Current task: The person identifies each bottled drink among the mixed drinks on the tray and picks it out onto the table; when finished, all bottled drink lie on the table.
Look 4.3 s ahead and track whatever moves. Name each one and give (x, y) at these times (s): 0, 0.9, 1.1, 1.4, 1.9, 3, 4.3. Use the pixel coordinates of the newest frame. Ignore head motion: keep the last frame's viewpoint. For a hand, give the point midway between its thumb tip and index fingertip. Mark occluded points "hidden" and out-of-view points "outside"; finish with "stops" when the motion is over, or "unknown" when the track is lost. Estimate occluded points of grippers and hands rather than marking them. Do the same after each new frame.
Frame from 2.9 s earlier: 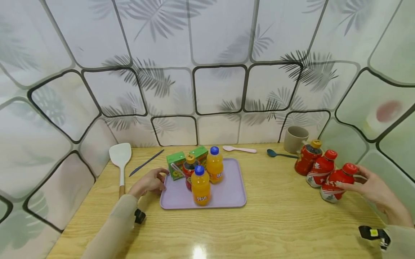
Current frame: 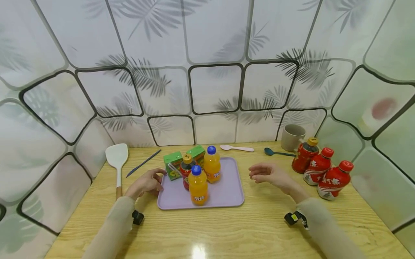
orange soda bottle with blue cap: (212, 165) (212, 165) (212, 165) (212, 165) (212, 165) (222, 162) (258, 158)
right hand: (252, 173) (233, 173) (228, 169) (220, 162) (212, 157) (222, 153) (261, 147)

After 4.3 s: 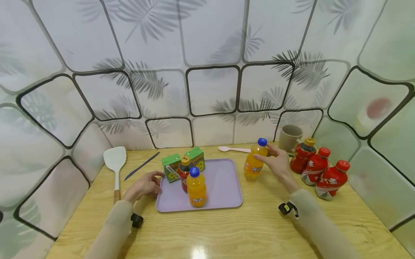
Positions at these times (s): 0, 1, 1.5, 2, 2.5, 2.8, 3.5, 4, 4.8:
orange soda bottle with blue cap: (256, 159) (277, 159) (285, 158) stops
right hand: (259, 148) (281, 148) (287, 147) (289, 147) (290, 146) (289, 146) (292, 146) (286, 152) (253, 162)

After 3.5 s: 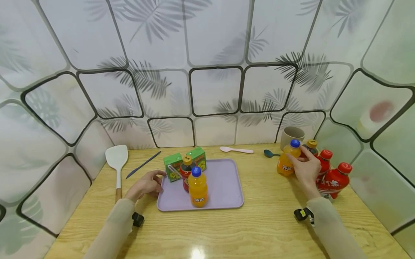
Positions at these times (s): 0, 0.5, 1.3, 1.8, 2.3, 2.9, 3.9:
right hand: (294, 148) (288, 153) (255, 163) (237, 168) (221, 172) (209, 175) (194, 178)

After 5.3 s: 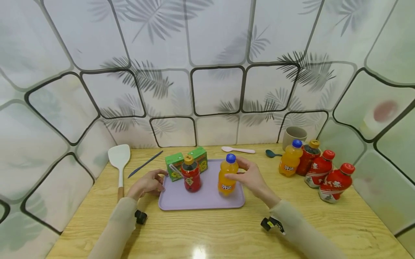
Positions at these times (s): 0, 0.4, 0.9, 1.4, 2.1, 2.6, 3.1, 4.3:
orange soda bottle with blue cap: (228, 176) (237, 174) (248, 170) (259, 168) (277, 167) (284, 169) (291, 172) (299, 173)
right hand: (227, 165) (236, 163) (249, 160) (260, 158) (278, 156) (286, 157) (293, 160) (303, 161)

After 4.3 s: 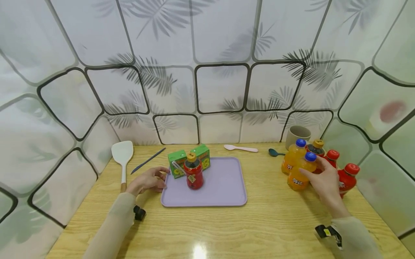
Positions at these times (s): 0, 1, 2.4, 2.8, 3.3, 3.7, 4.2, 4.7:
right hand: (306, 160) (312, 157) (280, 161) (260, 162) (244, 163) (231, 165) (214, 171) (207, 169)

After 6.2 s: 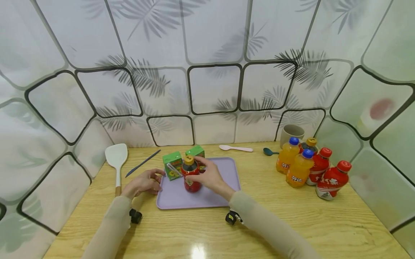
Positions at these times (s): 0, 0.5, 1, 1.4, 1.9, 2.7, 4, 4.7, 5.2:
red-labeled tea bottle with yellow cap: (191, 174) (200, 176) (215, 173) (228, 173) (242, 173) (263, 176) (293, 181) (307, 185) (310, 185)
right hand: (189, 166) (199, 167) (216, 163) (228, 163) (244, 163) (267, 166) (298, 170) (308, 175) (312, 176)

